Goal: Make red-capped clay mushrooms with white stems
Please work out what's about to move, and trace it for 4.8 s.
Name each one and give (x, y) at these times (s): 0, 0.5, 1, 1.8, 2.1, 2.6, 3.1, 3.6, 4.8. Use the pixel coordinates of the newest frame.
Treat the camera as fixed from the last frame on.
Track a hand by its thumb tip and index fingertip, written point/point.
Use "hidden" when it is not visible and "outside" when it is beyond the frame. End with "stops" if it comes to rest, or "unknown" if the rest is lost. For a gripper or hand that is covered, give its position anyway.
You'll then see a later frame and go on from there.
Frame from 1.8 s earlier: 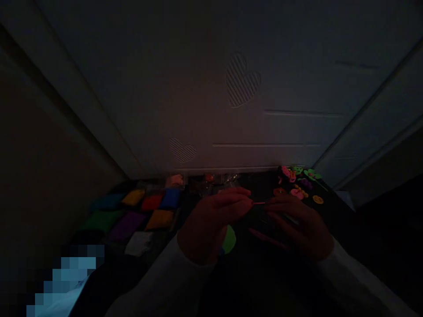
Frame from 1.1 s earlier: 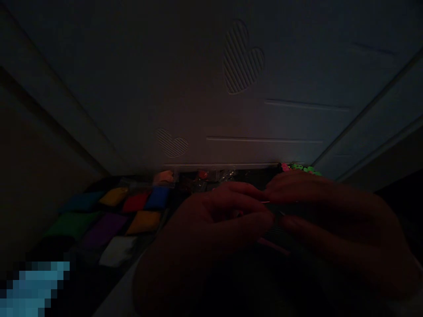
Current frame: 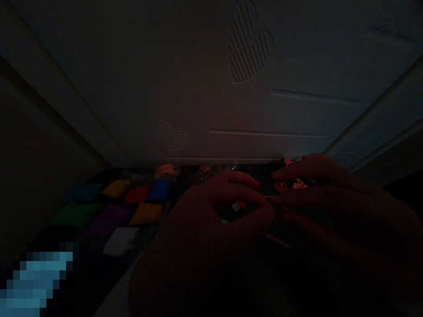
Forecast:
red-capped clay mushroom with white stem: (239, 206) (239, 206) (239, 206) (239, 206) (239, 206) (239, 206) (248, 198) hidden hidden
left hand: (275, 208)/(276, 216) (275, 205)/(271, 204) (276, 208)/(276, 203) (274, 205)/(273, 201) (261, 202)/(267, 195) (238, 204)/(236, 202) (245, 201)/(243, 199) (278, 200)/(264, 185) (271, 200)/(262, 185)
right hand: (285, 216)/(273, 208) (289, 213)/(279, 204) (288, 214)/(281, 206) (289, 209)/(284, 202) (292, 205)/(285, 199) (293, 196)/(291, 189) (298, 192)/(297, 184) (307, 195)/(306, 193) (305, 197)/(304, 195)

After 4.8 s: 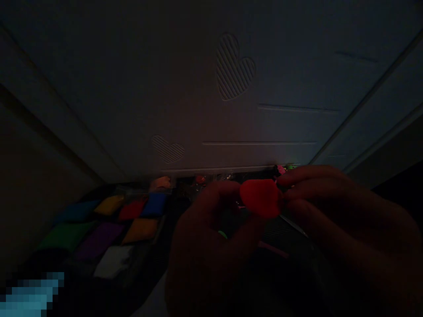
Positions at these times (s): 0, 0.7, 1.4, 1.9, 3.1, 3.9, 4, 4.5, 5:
thin black clay strip: hidden hidden (276, 188) (272, 190) hidden hidden hidden hidden (273, 199)
left hand: (259, 210)/(250, 195) (262, 211)/(251, 197) (271, 205)/(256, 194) (269, 205)/(254, 192) (263, 210)/(254, 196) (261, 205)/(253, 194) stops
right hand: (286, 206)/(284, 204) (285, 204)/(283, 201) (296, 208)/(284, 198) (292, 208)/(280, 193) (284, 204)/(277, 194) stops

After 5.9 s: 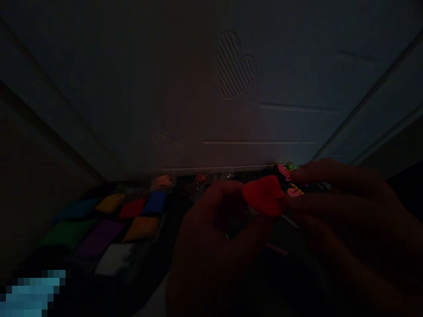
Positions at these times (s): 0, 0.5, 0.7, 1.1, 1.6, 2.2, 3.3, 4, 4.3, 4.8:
red-capped clay mushroom with white stem: (264, 196) (265, 198) (266, 198) (266, 200) (268, 200) (267, 198) (266, 198) (267, 198) (249, 183) (231, 172)
thin black clay strip: (280, 198) (281, 200) hidden hidden hidden (281, 199) hidden (282, 202) (257, 182) (240, 170)
left hand: (272, 210)/(256, 196) (272, 212)/(256, 198) (272, 212)/(257, 196) (271, 213)/(258, 199) (274, 214)/(261, 199) (274, 209)/(262, 199) (278, 216)/(260, 200) (275, 212)/(257, 197) (261, 198)/(248, 182) (242, 187)/(230, 171)
right hand: (301, 218)/(290, 208) (324, 225)/(299, 211) (312, 226)/(293, 218) (315, 224)/(293, 205) (318, 225)/(290, 205) (322, 227)/(296, 201) (308, 223)/(289, 208) (327, 209)/(305, 193) (291, 203)/(288, 195) (258, 241)/(261, 238)

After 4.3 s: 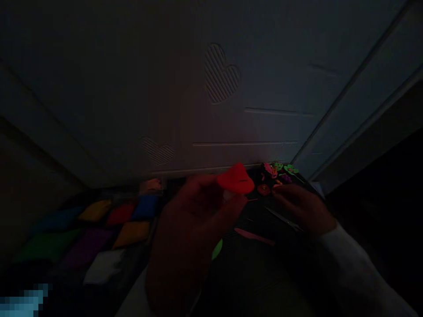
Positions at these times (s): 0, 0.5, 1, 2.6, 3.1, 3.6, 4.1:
red-capped clay mushroom with white stem: (235, 181) (220, 172) (214, 172) (208, 175) (207, 156) (213, 169) (215, 177)
thin pink sculpting stick: (251, 200) (251, 200) (234, 203) (330, 149) (295, 149) (287, 158) (287, 172)
thin black clay strip: (243, 180) (227, 170) (220, 171) (213, 176) (211, 156) (220, 168) (222, 176)
left hand: (246, 194)/(235, 181) (229, 185)/(219, 172) (222, 182)/(212, 171) (213, 181)/(189, 152) (212, 163)/(203, 146) (212, 181)/(201, 153) (197, 197)/(188, 162)
right hand: (276, 198)/(273, 191) (249, 235)/(251, 233) (237, 204)/(236, 197) (287, 175)/(264, 174) (282, 139)/(277, 133) (263, 137)/(252, 136) (268, 159)/(250, 154)

